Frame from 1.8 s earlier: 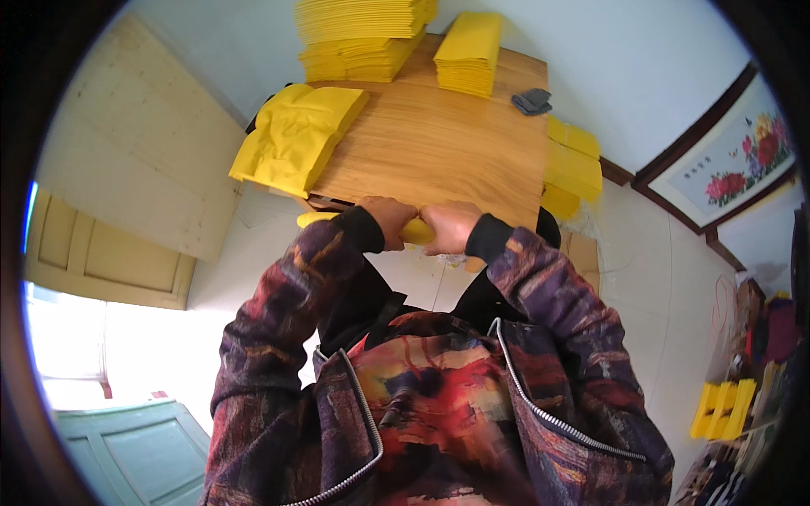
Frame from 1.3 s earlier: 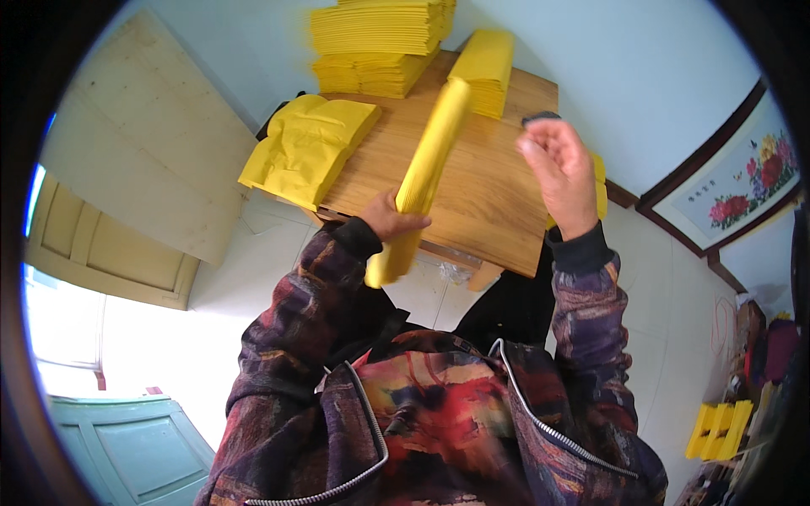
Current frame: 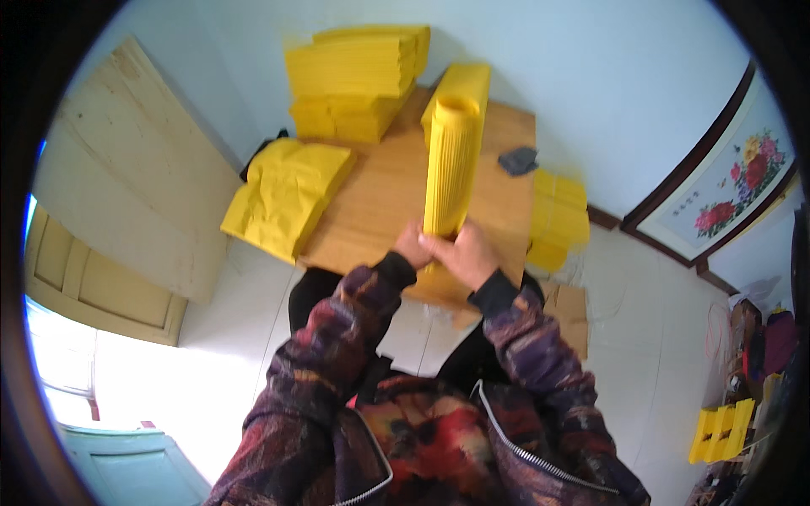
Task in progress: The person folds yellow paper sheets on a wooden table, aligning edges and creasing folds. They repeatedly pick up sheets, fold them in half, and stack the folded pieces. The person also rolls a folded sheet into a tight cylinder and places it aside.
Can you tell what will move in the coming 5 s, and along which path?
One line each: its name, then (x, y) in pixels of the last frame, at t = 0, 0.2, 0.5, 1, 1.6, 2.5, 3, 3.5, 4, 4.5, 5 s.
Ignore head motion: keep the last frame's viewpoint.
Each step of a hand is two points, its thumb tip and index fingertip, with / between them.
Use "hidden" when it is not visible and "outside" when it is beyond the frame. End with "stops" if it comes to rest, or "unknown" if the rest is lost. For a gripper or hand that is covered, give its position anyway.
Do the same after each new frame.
bundle of large yellow paper sheets: (442, 221) (441, 221) (441, 227) (446, 227) (423, 198) (417, 222) (420, 236) (430, 236) (437, 168) (435, 184) (434, 203)
left hand: (449, 244)/(452, 228) (450, 251)/(451, 234) (453, 255)/(449, 242) (459, 260)/(455, 239) (443, 225)/(443, 208) (425, 251)/(421, 237) (394, 227)/(400, 221) (432, 268)/(418, 206) (457, 198)/(460, 159) (460, 198)/(459, 180) (458, 210)/(455, 196)
right hand: (423, 241)/(433, 223) (421, 242)/(430, 215) (464, 172)/(494, 102) (421, 186)/(425, 105) (437, 214)/(455, 137) (474, 241)/(485, 205) (429, 253)/(425, 215) (417, 259)/(412, 228) (411, 216)/(412, 177) (415, 214)/(419, 189) (415, 227)/(424, 201)

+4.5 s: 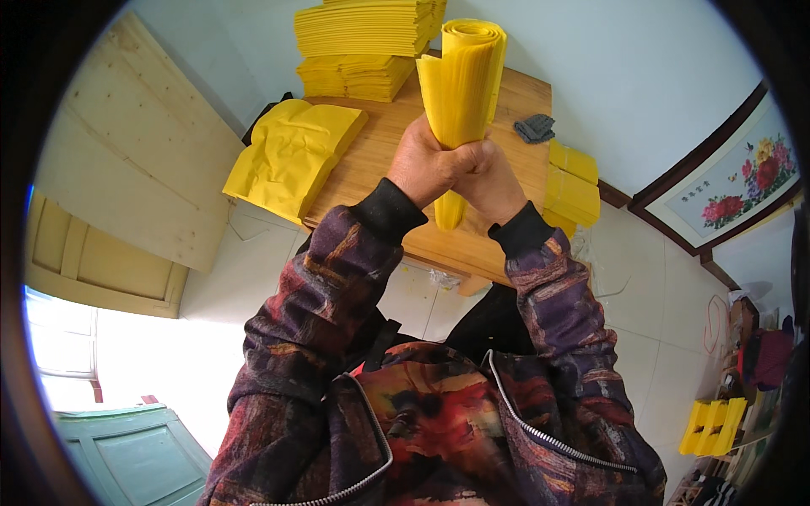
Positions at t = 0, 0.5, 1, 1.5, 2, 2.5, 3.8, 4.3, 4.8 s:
bundle of large yellow paper sheets: (457, 142) (454, 162) (461, 165) (462, 191) (449, 207) (426, 234) (387, 233) (396, 239) (400, 243)
left hand: (484, 157)/(482, 139) (480, 170)/(476, 156) (485, 177)/(481, 162) (485, 202)/(481, 182) (468, 221)/(470, 188) (409, 229)/(426, 190) (389, 204)/(387, 207) (396, 209)/(397, 211) (399, 216)/(400, 212)
right hand: (435, 172)/(439, 148) (432, 186)/(442, 161) (436, 194)/(441, 169) (437, 211)/(439, 186) (431, 264)/(427, 206) (449, 250)/(430, 271) (412, 302)/(416, 281) (415, 309)/(418, 290) (422, 310)/(425, 302)

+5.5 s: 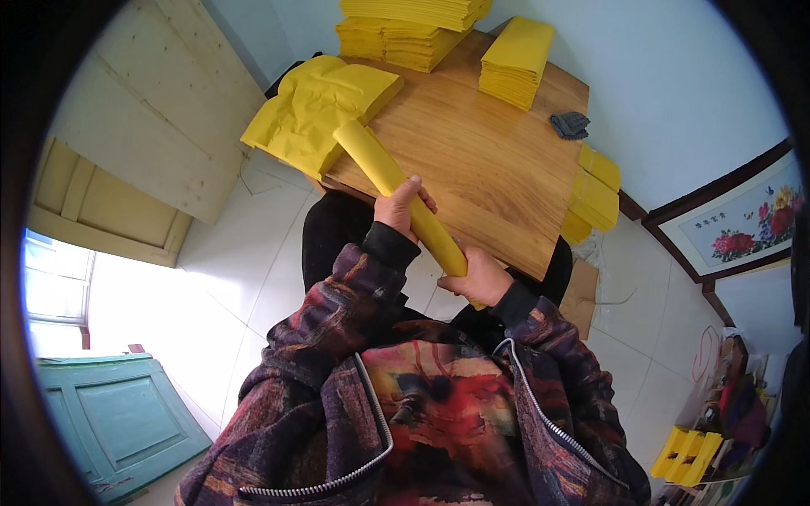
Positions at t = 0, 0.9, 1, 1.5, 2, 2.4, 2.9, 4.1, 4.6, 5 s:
bundle of large yellow paper sheets: (416, 215) (428, 227) (428, 225) (425, 220) (431, 219) (442, 217) (467, 188) (470, 166) (462, 172) (464, 171)
left hand: (419, 178)/(417, 184) (424, 188)/(428, 190) (424, 187)/(426, 188) (403, 179)/(415, 186) (417, 213)/(423, 184) (431, 210)/(440, 187) (460, 187)/(470, 165) (456, 232)/(468, 193) (435, 269)/(455, 231) (428, 273)/(449, 237)
right hand: (439, 282)/(446, 263) (452, 304)/(445, 295) (449, 297)/(445, 284) (449, 274)/(455, 251) (450, 266)/(448, 258) (473, 247)/(458, 255) (503, 215)/(510, 221) (515, 126)/(518, 128) (517, 125)/(519, 124) (509, 159)/(512, 145)

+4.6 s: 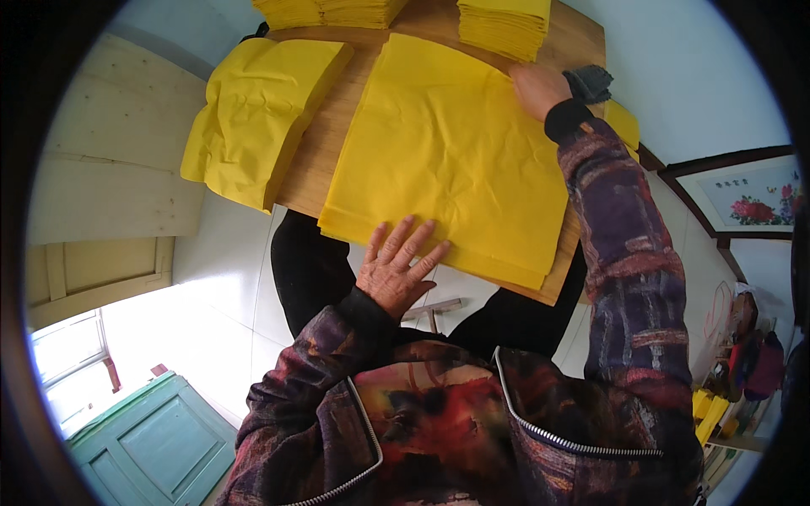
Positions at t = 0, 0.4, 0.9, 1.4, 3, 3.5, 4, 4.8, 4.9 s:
bundle of large yellow paper sheets: (449, 158) (451, 160) (452, 152) (449, 149) (446, 153) (446, 153) (465, 151) stops
left hand: (429, 286)/(447, 245) (422, 289)/(439, 253) (403, 272)/(403, 229) (407, 266)/(408, 227) (407, 264)/(409, 229) (406, 265)/(407, 229) (408, 252)/(406, 215) (410, 259)/(406, 213) (411, 263)/(407, 216)
right hand: (517, 83)/(519, 81) (512, 140)/(515, 121) (427, 230)/(423, 210) (436, 218)/(430, 209) (434, 221)/(431, 215) (431, 224)/(431, 215) (445, 236)/(440, 213) (537, 129)/(540, 114) (541, 142)/(545, 126)

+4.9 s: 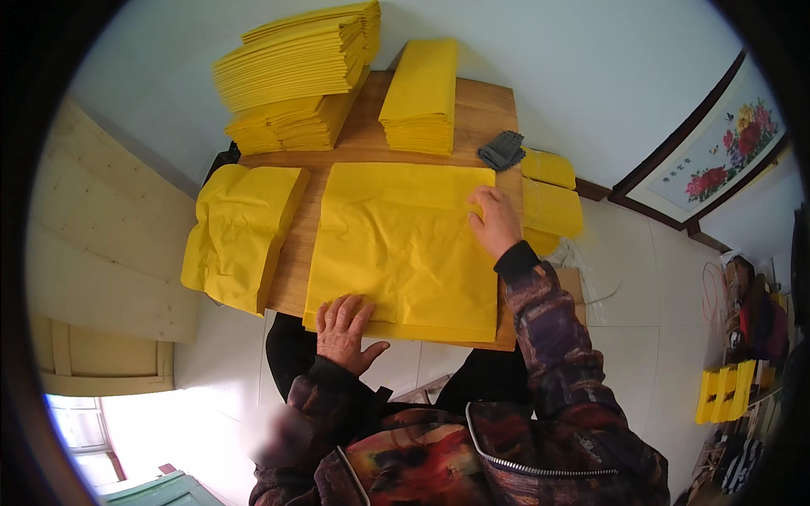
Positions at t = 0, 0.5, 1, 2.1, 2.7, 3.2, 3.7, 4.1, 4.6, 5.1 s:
left hand: (384, 345)/(372, 306) (435, 233)/(428, 200) (342, 222)/(323, 198) (339, 216)/(319, 195) (334, 216)/(315, 193) (402, 269)/(392, 233) (331, 290)/(322, 258) (383, 225)/(372, 195) (357, 216)/(341, 194) (384, 220)/(371, 193)
right hand: (473, 217)/(473, 202) (466, 241)/(466, 225) (467, 239)/(469, 222) (480, 263)/(472, 246) (479, 229)/(474, 217) (480, 232)/(475, 220) (476, 232)/(472, 218) (433, 213)/(443, 186) (433, 213)/(447, 184) (407, 225)/(426, 193)

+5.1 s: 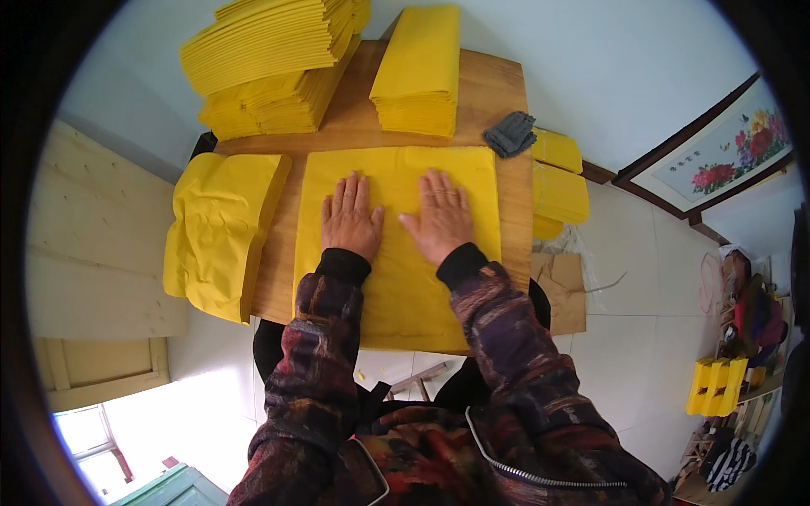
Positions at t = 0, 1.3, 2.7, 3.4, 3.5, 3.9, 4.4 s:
bundle of large yellow paper sheets: (399, 243) (397, 243) (386, 250) (398, 248) (399, 248) (398, 253) (406, 266)
left hand: (377, 209)/(362, 179) (344, 267)/(322, 232) (314, 339)/(293, 322) (299, 312)/(286, 293) (302, 313)/(288, 294) (330, 343)/(322, 298) (303, 322)/(309, 308)
right hand: (403, 215)/(424, 178) (458, 261)/(478, 222) (423, 325)/(408, 311) (504, 276)/(507, 256) (501, 278)/(505, 255) (478, 335)/(484, 285) (488, 348)/(489, 320)

